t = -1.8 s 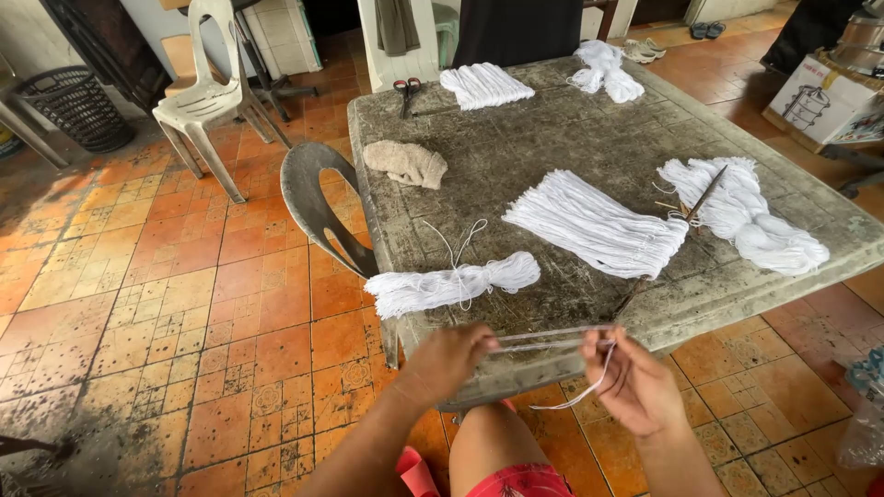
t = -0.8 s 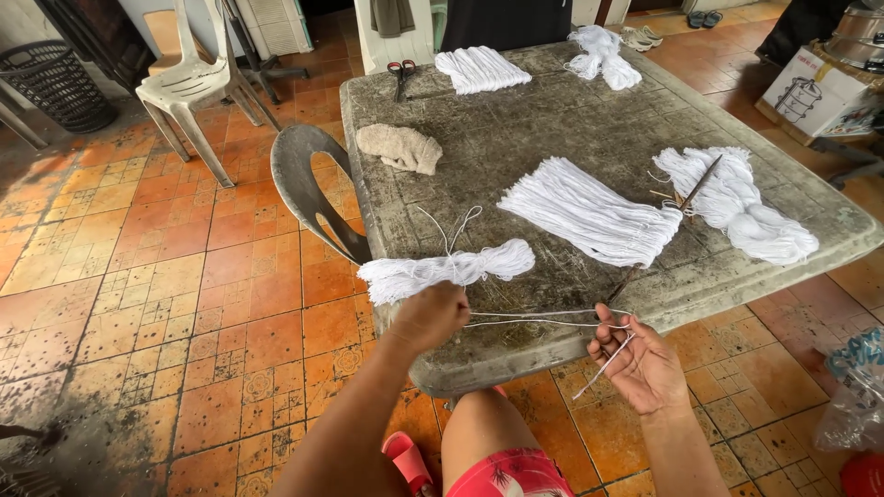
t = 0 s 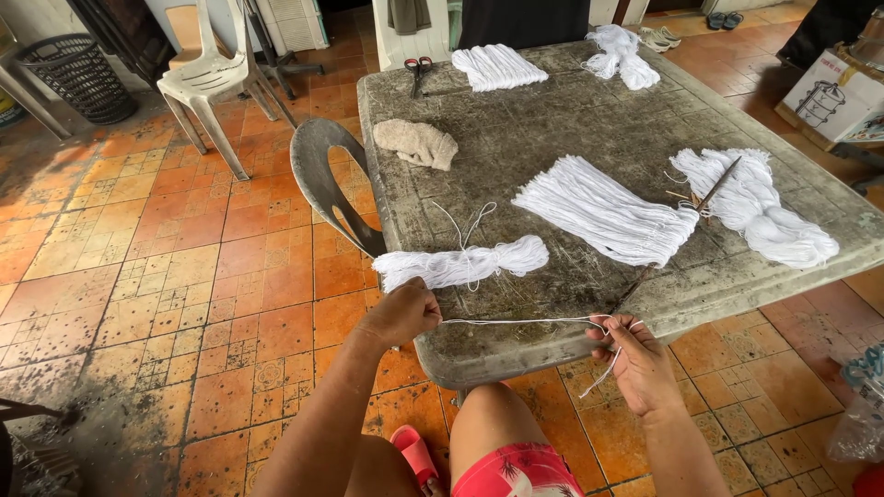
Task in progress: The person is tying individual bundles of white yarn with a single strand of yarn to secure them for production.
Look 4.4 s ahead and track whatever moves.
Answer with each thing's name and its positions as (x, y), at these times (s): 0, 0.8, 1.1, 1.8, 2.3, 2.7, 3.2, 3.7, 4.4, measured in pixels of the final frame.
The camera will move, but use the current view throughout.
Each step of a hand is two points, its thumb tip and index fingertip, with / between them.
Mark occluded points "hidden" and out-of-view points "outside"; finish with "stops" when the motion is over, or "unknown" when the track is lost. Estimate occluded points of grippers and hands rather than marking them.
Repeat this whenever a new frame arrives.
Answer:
bunch of white yarn strands: (566, 320) (597, 324) (525, 361) (495, 385) (497, 390) (507, 392) (501, 392) (513, 391) (507, 396)
left hand: (427, 320)/(428, 331) (436, 328)/(428, 327) (465, 323)/(477, 326) (481, 390)/(481, 391) (485, 390)/(487, 394) (490, 399)/(490, 396) (488, 393)/(490, 396) (487, 394)/(485, 396) (497, 391)/(497, 394)
right hand: (612, 324)/(613, 327) (649, 330)/(653, 321) (529, 380)/(527, 380) (513, 387)/(508, 374) (492, 396)/(490, 393) (509, 394)/(504, 389) (507, 396)/(505, 390) (525, 388)/(517, 391) (519, 405)/(509, 421)

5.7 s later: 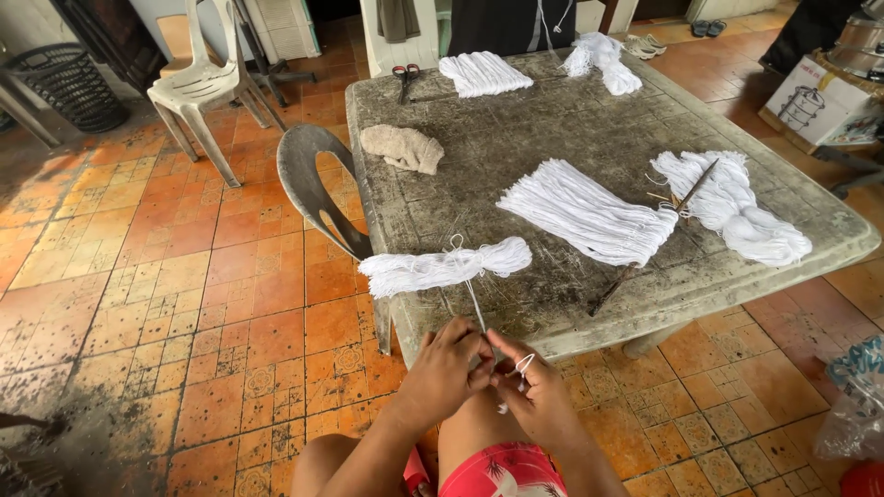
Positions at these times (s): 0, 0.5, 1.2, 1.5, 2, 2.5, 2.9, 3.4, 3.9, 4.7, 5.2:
bunch of white yarn strands: (519, 364) (540, 372) (566, 324) (561, 323) (569, 341) (572, 326) (572, 326) (511, 335) (489, 388) (489, 379) (491, 389)
left hand: (485, 368)/(481, 362) (495, 372)/(496, 383) (411, 300)/(407, 291) (480, 336)/(479, 328) (470, 416)/(458, 422) (448, 295)/(446, 294) (452, 302)/(445, 303) (371, 372)/(364, 364) (450, 383)/(452, 380) (441, 382)/(442, 374) (449, 382)/(449, 387)
right hand: (496, 382)/(490, 332) (535, 362)/(532, 370) (594, 277)/(593, 270) (593, 289)/(591, 280) (613, 297)/(614, 292) (613, 297)/(612, 290) (612, 297)/(611, 293) (524, 337)/(530, 332) (458, 381)/(452, 380) (462, 380)/(459, 377) (464, 376)/(460, 375)

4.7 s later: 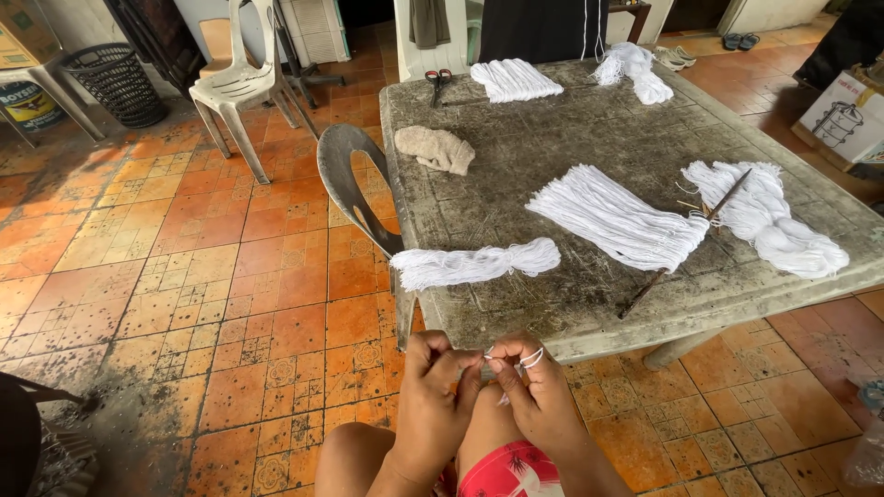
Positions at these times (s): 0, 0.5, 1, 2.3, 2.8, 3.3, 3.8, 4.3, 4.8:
bunch of white yarn strands: (522, 363) (524, 373) (500, 391) (522, 242) (596, 257) (748, 180) (580, 329) (606, 327) (637, 322)
left hand: (476, 363)/(478, 356) (484, 364)/(483, 369) (487, 359)/(490, 361) (498, 275)/(490, 270) (499, 273)/(496, 260) (496, 264)/(491, 247) (520, 317)/(520, 313) (524, 307)/(534, 314) (459, 297)/(459, 294)
right hand: (496, 363)/(493, 360) (497, 359)/(494, 359) (482, 444)/(475, 432) (515, 256)/(515, 254) (588, 198)/(579, 196) (712, 188)/(693, 208) (572, 315)/(560, 312) (604, 259)/(593, 260) (639, 286)/(635, 285)

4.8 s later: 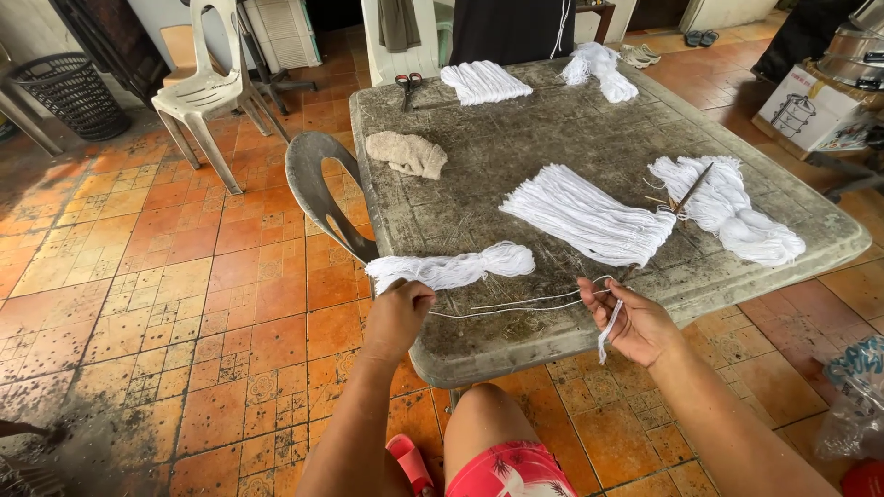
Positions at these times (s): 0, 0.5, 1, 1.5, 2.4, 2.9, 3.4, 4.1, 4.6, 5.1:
bunch of white yarn strands: (608, 318) (621, 320) (605, 324) (634, 325) (534, 343) (497, 379) (518, 355) (518, 375) (608, 365) (569, 317)
left hand: (431, 301)/(431, 299) (468, 306)/(460, 299) (437, 314)/(432, 313) (439, 318)/(421, 306) (483, 351)/(486, 356) (472, 343)/(478, 340) (488, 358)/(488, 360) (492, 353)/(494, 350) (490, 280)/(490, 278) (482, 273)/(474, 271)
right hand: (609, 282)/(604, 281) (619, 276)/(609, 277) (589, 290)/(586, 292) (630, 298)/(624, 294) (505, 341)/(501, 337) (482, 352)/(486, 351) (497, 351)/(494, 344) (536, 352)/(501, 321) (653, 308)/(645, 275) (522, 264)/(519, 259)

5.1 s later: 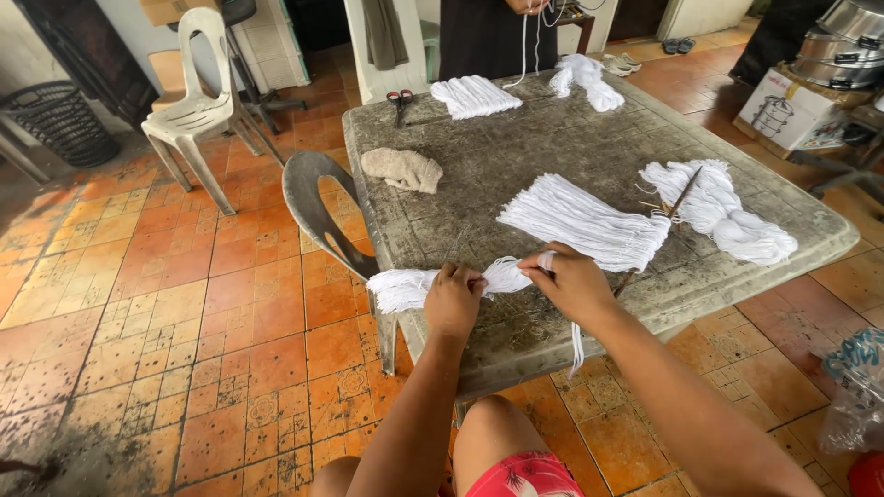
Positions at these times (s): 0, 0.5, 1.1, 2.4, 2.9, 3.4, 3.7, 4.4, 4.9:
bunch of white yarn strands: (573, 324) (563, 318) (583, 265) (619, 298) (621, 305) (588, 306) (587, 307) (650, 283) (521, 371)
left hand: (484, 284)/(475, 282) (482, 283)/(475, 281) (481, 286)/(474, 277) (453, 324)/(444, 325) (485, 318)/(481, 316) (435, 336)/(431, 340) (438, 337)/(430, 337) (444, 342)/(426, 336) (495, 346)/(502, 329)
right hand: (525, 273)/(521, 269) (497, 271)/(501, 269) (595, 183)/(594, 181) (609, 294)/(608, 292) (614, 294)/(609, 293) (591, 314)/(587, 309) (589, 316)/(585, 311) (614, 273)/(625, 250) (489, 356)/(495, 316)

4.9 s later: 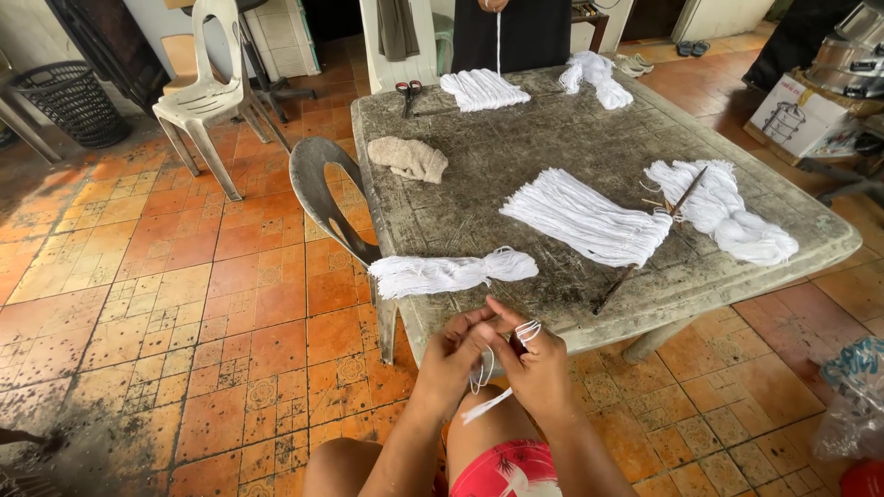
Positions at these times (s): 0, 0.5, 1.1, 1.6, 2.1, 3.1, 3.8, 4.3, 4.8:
bunch of white yarn strands: (514, 352) (522, 364) (506, 375) (513, 369) (515, 357) (611, 320) (566, 313) (589, 271) (610, 283)
left hand: (490, 327)/(498, 313) (480, 340)/(483, 338) (473, 334)/(474, 323) (483, 339)/(486, 341) (483, 340)/(483, 338) (485, 278)/(491, 280) (481, 280)/(477, 276) (481, 278)/(479, 272) (477, 272)/(483, 269)
right hand: (484, 337)/(491, 299) (514, 327)/(508, 326) (490, 344)/(485, 341) (493, 337)/(496, 335) (518, 331)/(507, 329) (654, 285)/(652, 268) (531, 267)/(533, 264) (608, 210)/(610, 214) (595, 283)/(590, 288)

